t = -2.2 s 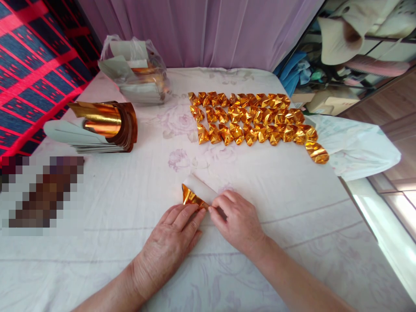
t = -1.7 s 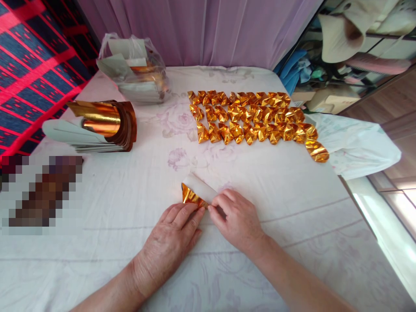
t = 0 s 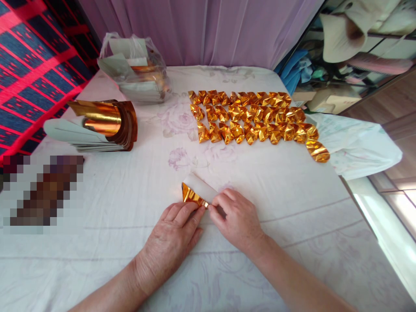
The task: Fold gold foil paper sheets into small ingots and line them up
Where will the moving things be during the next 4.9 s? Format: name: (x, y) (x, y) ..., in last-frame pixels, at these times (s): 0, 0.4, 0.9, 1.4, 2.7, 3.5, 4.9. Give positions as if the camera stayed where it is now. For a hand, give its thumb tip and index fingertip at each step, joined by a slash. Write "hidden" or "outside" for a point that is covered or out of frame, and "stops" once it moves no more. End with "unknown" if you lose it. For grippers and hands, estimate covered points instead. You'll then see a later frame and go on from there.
right hand: (214, 203)/(215, 210) (214, 203)/(215, 210) (213, 203)/(215, 210) (214, 202)/(215, 209) (216, 205)/(214, 208) (220, 205)/(214, 208) (211, 204)/(204, 207)

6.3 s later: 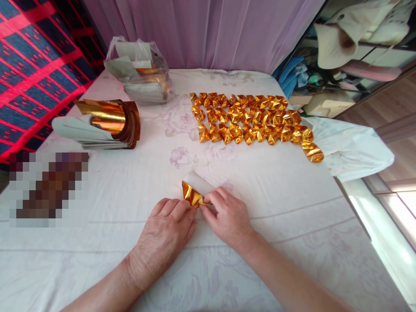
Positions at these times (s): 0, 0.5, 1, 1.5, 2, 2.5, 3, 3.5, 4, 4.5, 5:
folded gold foil paper sheet: (198, 192) (198, 192) (198, 193) (198, 193) (197, 193) (197, 193) (196, 194) (195, 196) (195, 201) (197, 205) (197, 209)
left hand: (193, 218)/(196, 209) (192, 216)/(197, 209) (192, 217)/(196, 209) (191, 215)/(197, 209) (190, 214)/(190, 215) (177, 198)/(185, 188) (179, 200)/(186, 190) (182, 206)/(187, 193) (183, 203)/(188, 196) (186, 207)/(190, 202) (189, 209)/(197, 204)
right hand: (204, 204)/(205, 204) (212, 203)/(206, 203) (212, 204)/(208, 203) (210, 202)/(205, 205) (215, 202)/(203, 203) (211, 205)/(204, 202) (208, 205)/(204, 202) (208, 202)/(204, 202) (206, 207)/(202, 201) (210, 208)/(203, 205) (211, 209)/(199, 205)

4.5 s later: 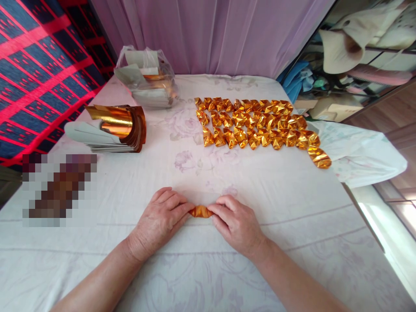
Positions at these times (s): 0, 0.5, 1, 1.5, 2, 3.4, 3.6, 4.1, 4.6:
left hand: (191, 212)/(194, 207) (194, 214)/(201, 209) (192, 214)/(200, 210) (193, 215)/(199, 212) (190, 212)/(188, 214) (189, 206)/(188, 206) stops
right hand: (214, 212)/(207, 210) (215, 214)/(203, 210) (215, 215)/(203, 209) (212, 213)/(207, 213) (214, 209)/(212, 213) (214, 205)/(211, 209) (213, 205)/(210, 208) (213, 205)/(211, 208) (207, 206)/(212, 209)

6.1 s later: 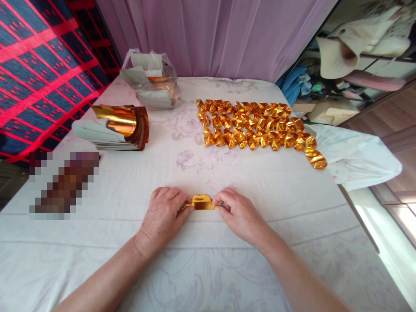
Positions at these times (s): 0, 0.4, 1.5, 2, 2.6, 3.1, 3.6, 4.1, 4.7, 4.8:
folded gold foil paper sheet: (202, 203) (201, 203) (200, 203) (200, 203) (201, 202) (200, 202) (203, 205) (205, 207) (205, 211) (201, 210)
left hand: (190, 205)/(190, 204) (184, 204)/(191, 203) (183, 206)/(194, 197) (182, 207)/(193, 198) (180, 208)/(196, 200) (182, 207)/(186, 209) (182, 208)/(186, 205) (188, 212)/(192, 208) (185, 205)/(190, 202) (184, 204)/(190, 198)
right hand: (221, 208)/(214, 208) (225, 207)/(216, 209) (219, 209)/(201, 198) (219, 208)/(206, 194) (221, 209)/(205, 198) (222, 206)/(214, 207) (225, 207)/(218, 207) (230, 201)/(221, 201) (231, 204)/(217, 200) (230, 205)/(215, 202)

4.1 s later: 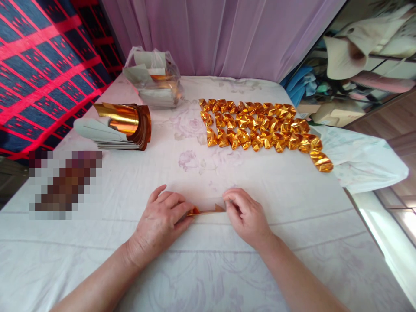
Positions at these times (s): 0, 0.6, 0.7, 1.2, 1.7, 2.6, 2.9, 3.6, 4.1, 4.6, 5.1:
folded gold foil paper sheet: (207, 209) (207, 213) (204, 212) (201, 203) (208, 196) (212, 198) stops
left hand: (190, 213)/(193, 210) (187, 206)/(192, 204) (186, 205)/(192, 200) (184, 206)/(195, 189) (199, 219)/(207, 207) (199, 221)/(206, 211) (198, 221)/(205, 211) (197, 222)/(207, 212) (198, 224)/(210, 213) (198, 224)/(208, 215) (200, 225)/(207, 216)
right hand: (233, 204)/(224, 203) (234, 206)/(220, 202) (233, 208)/(218, 204) (218, 213)/(207, 213) (219, 209)/(211, 211) (217, 217)/(210, 215) (215, 215)/(212, 217) (216, 206)/(216, 211) stops

